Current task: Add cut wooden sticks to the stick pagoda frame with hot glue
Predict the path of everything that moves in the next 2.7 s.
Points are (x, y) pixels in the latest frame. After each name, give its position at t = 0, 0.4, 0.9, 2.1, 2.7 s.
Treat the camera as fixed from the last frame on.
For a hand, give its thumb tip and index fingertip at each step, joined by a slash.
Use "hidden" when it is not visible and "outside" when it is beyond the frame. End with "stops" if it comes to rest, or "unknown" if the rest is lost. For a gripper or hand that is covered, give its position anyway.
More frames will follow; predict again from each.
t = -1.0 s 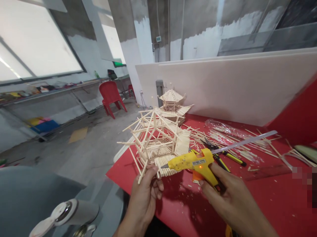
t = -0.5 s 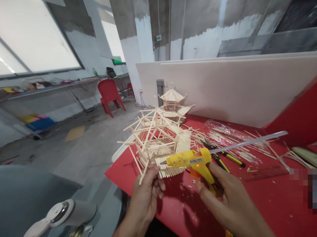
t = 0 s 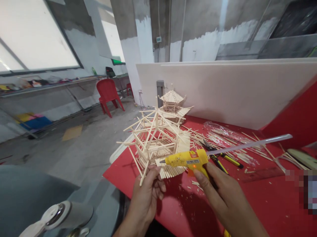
yellow hot glue gun: (193, 160) (190, 157) (180, 157) (175, 158) (175, 158)
short wooden stick: (160, 176) (159, 173) (156, 174) (154, 175) (156, 190)
left hand: (161, 166)/(157, 169) (159, 167)/(157, 171) (157, 169)/(156, 172) (154, 170)/(153, 171) (155, 189)/(157, 185)
right hand: (197, 173)/(200, 181) (194, 169)/(195, 172) (181, 166)/(186, 161) (180, 166)/(180, 163) (180, 165)/(181, 163)

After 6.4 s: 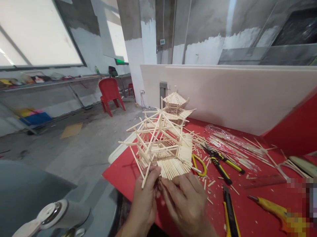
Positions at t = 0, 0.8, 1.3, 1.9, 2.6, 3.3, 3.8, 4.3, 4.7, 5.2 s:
left hand: (162, 167)/(157, 169) (162, 166)/(159, 170) (162, 167)/(159, 169) (161, 167)/(159, 173) (203, 207)/(193, 220) (206, 169)/(205, 171) (204, 167)/(206, 166) (214, 169)/(214, 173) (211, 174)/(210, 185) (203, 166)/(204, 163)
right hand: (167, 185)/(162, 179) (172, 190)/(170, 189) (171, 189)/(168, 187) (171, 191)/(168, 190) (227, 200)/(219, 195) (220, 164)/(221, 158) (208, 164)/(206, 158) (218, 164)/(219, 166) (230, 161)/(233, 162) (220, 162)/(221, 164)

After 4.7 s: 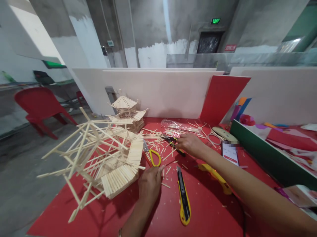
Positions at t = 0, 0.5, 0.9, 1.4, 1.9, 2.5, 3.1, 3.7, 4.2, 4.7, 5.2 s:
long wooden stick: hidden hidden hidden (146, 130) (152, 135) (168, 148) (158, 177) (154, 186) (154, 189) outside outside
left hand: (163, 168)/(164, 178) (158, 162)/(159, 160) (156, 162)/(159, 166) (156, 164)/(159, 160) (155, 165)/(160, 160) (159, 167)/(169, 172) (154, 216)/(160, 222) (157, 227)/(162, 231) (148, 224)/(157, 230) outside (96, 218)/(101, 229)
right hand: (177, 150)/(179, 149) (172, 153)/(174, 154) (160, 142)/(160, 138) (152, 138)/(152, 134) unknown

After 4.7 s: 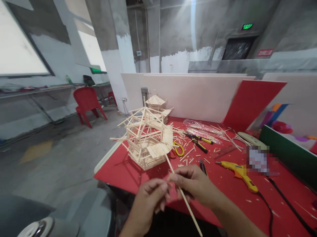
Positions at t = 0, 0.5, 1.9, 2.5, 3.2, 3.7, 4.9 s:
long wooden stick: (182, 194) (161, 192) (155, 174) (157, 174) (158, 171) (158, 169) (158, 165)
left hand: (170, 184)/(172, 193) (151, 161)/(152, 171) (150, 156)/(149, 167) (150, 159)/(150, 165) (150, 164)/(150, 165) (148, 157)/(149, 166) unknown
right hand: (169, 175)/(168, 184) (152, 172)/(148, 187) (157, 178)/(153, 174) (158, 177)/(154, 175) (158, 177)/(155, 173) (159, 175)/(156, 172) (159, 172)/(157, 170)

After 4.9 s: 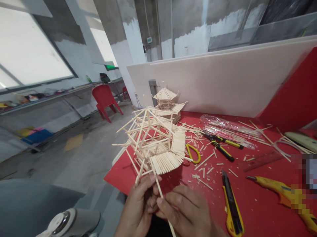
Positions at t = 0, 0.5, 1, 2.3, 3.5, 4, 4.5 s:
long wooden stick: (161, 196) (161, 196) (163, 201) (210, 180) (215, 190) (215, 188) (218, 187)
black and yellow snips: (219, 142) (219, 142) (219, 142) (244, 129) (241, 195) stops
right hand: (162, 206)/(159, 202) (163, 205)/(160, 204) (163, 217)/(160, 212) (241, 143)/(234, 143) (270, 230)/(241, 184) (268, 231)/(240, 186) (266, 231)/(238, 188)

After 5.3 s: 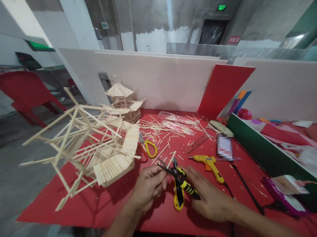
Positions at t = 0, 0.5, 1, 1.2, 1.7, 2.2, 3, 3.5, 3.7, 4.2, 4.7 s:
long wooden stick: (161, 183) (161, 189) (159, 189) (160, 190) (162, 188) (160, 187) (162, 193) (152, 193) (152, 194) hidden hidden
black and yellow snips: (181, 179) (182, 183) (180, 182) (181, 181) (182, 180) (180, 183) (181, 184) (186, 183) (184, 188) (183, 184) (187, 167)
short cut wooden stick piece: hidden hidden hidden hidden hidden hidden hidden (168, 160) (168, 160) (160, 168) (151, 176)
left hand: (169, 171)/(168, 179) (170, 180)/(171, 185) (167, 181)/(169, 185) (167, 182)/(169, 186) (171, 178)/(173, 183) (170, 177)/(171, 184) (170, 185)/(174, 189) (165, 171)/(167, 177) (165, 173)/(165, 184) (164, 166)/(159, 149) (158, 175)/(159, 173)
right hand: (194, 201)/(179, 172) (200, 207)/(182, 174) (197, 204)/(179, 172) (200, 204)/(178, 172) (198, 200)/(181, 172) (194, 203)/(180, 171) (197, 203)/(180, 172) (203, 211)/(180, 178) (203, 219)/(184, 203) (211, 224)/(181, 204) (192, 183)/(184, 168)

